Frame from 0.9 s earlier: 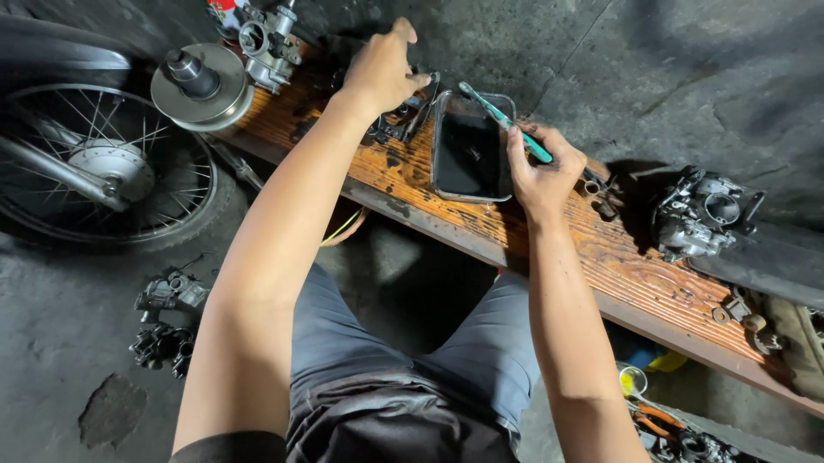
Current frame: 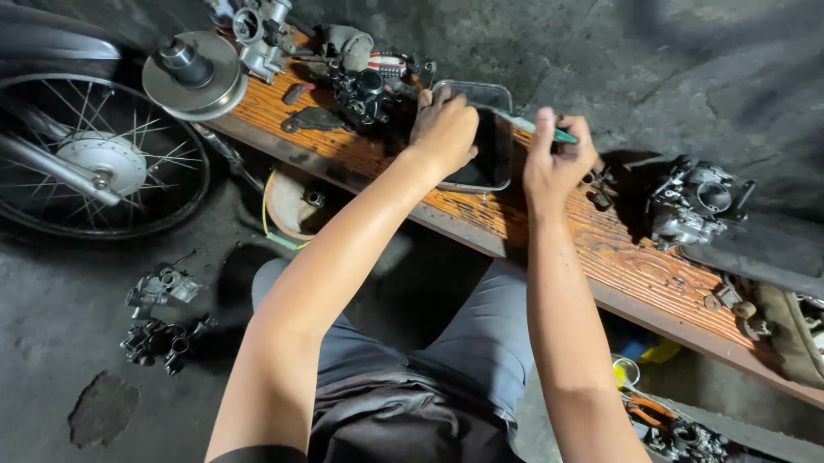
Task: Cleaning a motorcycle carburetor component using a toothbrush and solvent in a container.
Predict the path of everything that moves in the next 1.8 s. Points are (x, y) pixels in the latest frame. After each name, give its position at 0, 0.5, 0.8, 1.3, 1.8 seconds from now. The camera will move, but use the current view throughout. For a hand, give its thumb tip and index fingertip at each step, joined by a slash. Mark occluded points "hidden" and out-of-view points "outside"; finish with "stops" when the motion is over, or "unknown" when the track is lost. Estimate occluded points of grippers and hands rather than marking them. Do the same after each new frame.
left hand: (479, 152)/(462, 129) (466, 140)/(465, 116) (458, 140)/(454, 115) (464, 141)/(452, 115) (462, 147)/(456, 118)
right hand: (545, 113)/(546, 128) (563, 110)/(547, 123) (583, 118)/(565, 121) (579, 117)/(561, 121) (595, 116)/(575, 119)

